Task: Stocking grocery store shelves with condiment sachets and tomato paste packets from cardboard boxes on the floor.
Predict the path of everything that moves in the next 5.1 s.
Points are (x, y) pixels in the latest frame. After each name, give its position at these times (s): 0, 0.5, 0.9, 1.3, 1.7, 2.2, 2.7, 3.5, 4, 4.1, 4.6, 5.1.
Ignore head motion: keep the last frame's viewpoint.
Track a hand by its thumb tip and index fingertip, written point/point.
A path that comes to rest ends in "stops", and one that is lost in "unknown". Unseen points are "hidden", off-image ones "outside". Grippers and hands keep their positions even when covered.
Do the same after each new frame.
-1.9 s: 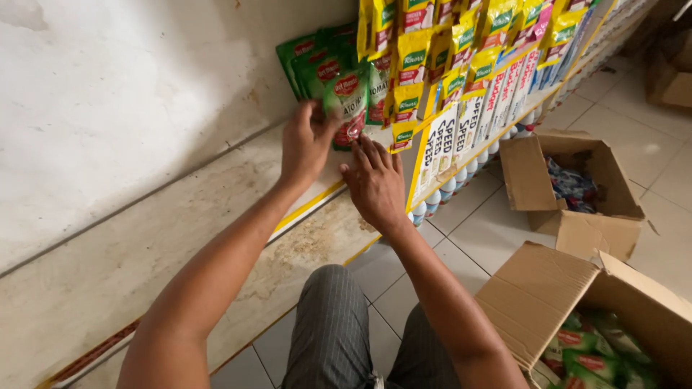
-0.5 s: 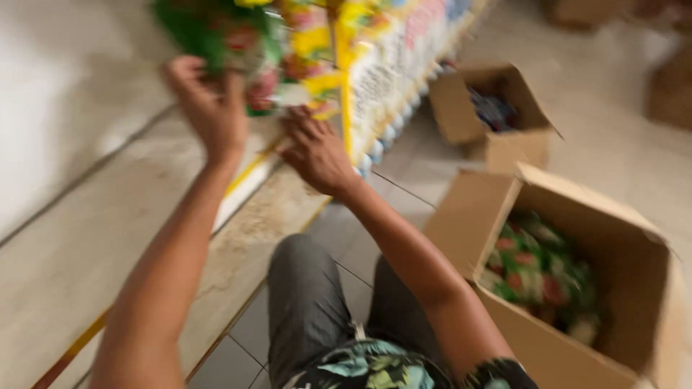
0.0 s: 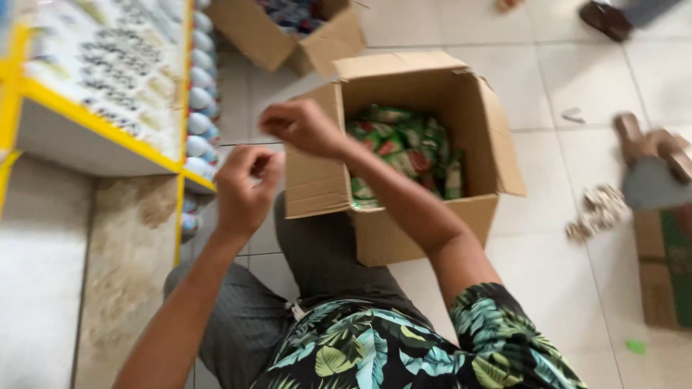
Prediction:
green tomato paste packet: hidden hidden (408, 136) (422, 130) (418, 122) (402, 107) (161, 191) outside outside outside outside outside
left hand: (279, 155)/(270, 159) (412, 144)/(405, 146) (392, 169)/(380, 168) (402, 123)/(401, 132) (402, 127)/(400, 127) (383, 122)/(381, 119) (141, 243)/(130, 239) outside outside outside outside outside
right hand: (265, 129)/(264, 124) (401, 165)/(402, 165) (424, 140)/(420, 136) (435, 130)/(436, 130) (435, 134)/(427, 132) (418, 105)/(414, 105) (174, 168)/(157, 166) outside outside outside outside (8, 145)/outside

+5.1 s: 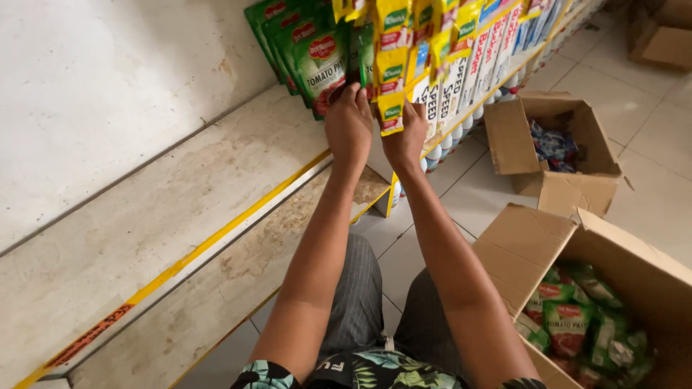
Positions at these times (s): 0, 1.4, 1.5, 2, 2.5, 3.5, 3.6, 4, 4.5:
green tomato paste packet: (365, 62) hidden hidden hidden hidden (403, 76) stops
green tomato paste packet: hidden hidden (560, 322) (618, 320) (633, 310) (360, 141) (345, 123) (352, 111) (352, 99)
left hand: (362, 89)/(358, 83) (573, 311)/(585, 302) (572, 312)/(582, 303) (602, 331)/(591, 324) (592, 296)/(593, 298) (331, 166)/(325, 166) (321, 150)/(313, 152) (335, 140)/(329, 140) (339, 132)/(333, 135)
right hand: (377, 109)/(386, 95) (558, 312)/(560, 305) (558, 319)/(559, 307) (664, 319)/(661, 316) (672, 328)/(664, 326) (391, 141)/(383, 140) (373, 128)/(366, 128) (377, 123)/(373, 116) (358, 146)/(375, 124)

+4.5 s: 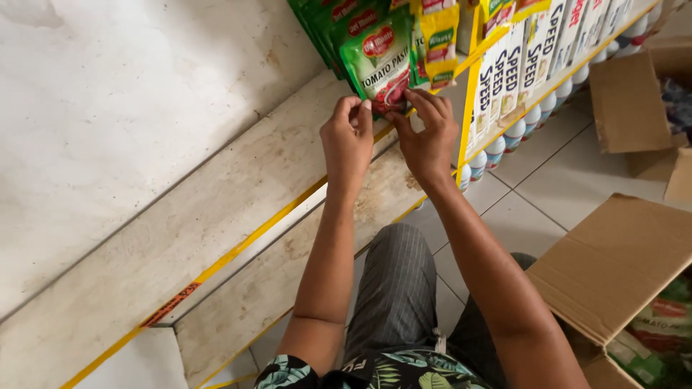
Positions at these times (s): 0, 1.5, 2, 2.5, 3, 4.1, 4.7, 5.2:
green tomato paste packet: (382, 65) (384, 66) (356, 78) (374, 61) (382, 55) (419, 77) stops
green tomato paste packet: hidden hidden hidden hidden hidden hidden (648, 274) outside
left hand: (369, 102)/(364, 105) (380, 77)/(373, 77) (337, 79)/(339, 69) (360, 65)/(364, 80) (370, 67)/(372, 75) (581, 220)/(592, 216) (651, 270)/(676, 259) (656, 277)/(650, 279)
right hand: (391, 115)/(407, 90) (389, 110)/(409, 77) (376, 116)/(389, 82) (384, 108)/(404, 84) (383, 106)/(412, 82) (594, 207)/(597, 208) (639, 287)/(643, 282) outside

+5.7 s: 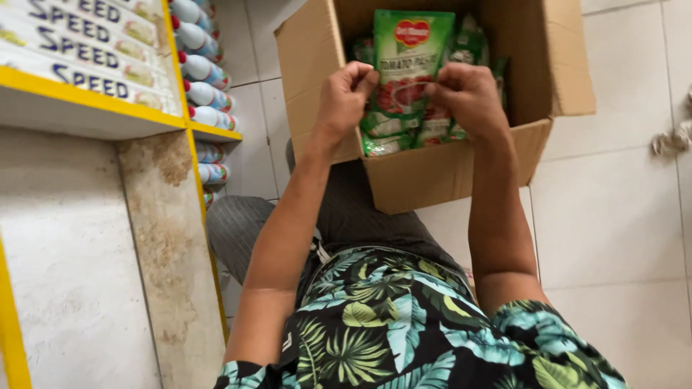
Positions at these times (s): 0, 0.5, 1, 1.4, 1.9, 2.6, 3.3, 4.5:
green tomato paste packet: (409, 65) (222, 120) outside outside outside outside outside hidden
left hand: (377, 73)/(378, 77) (202, 152)/(194, 142) outside outside outside outside (13, 186)/(36, 201) (387, 13)/(388, 17)
right hand: (426, 90)/(433, 92) (275, 102)/(268, 99) outside outside outside outside (74, 236)/(83, 216) (394, 35)/(397, 30)

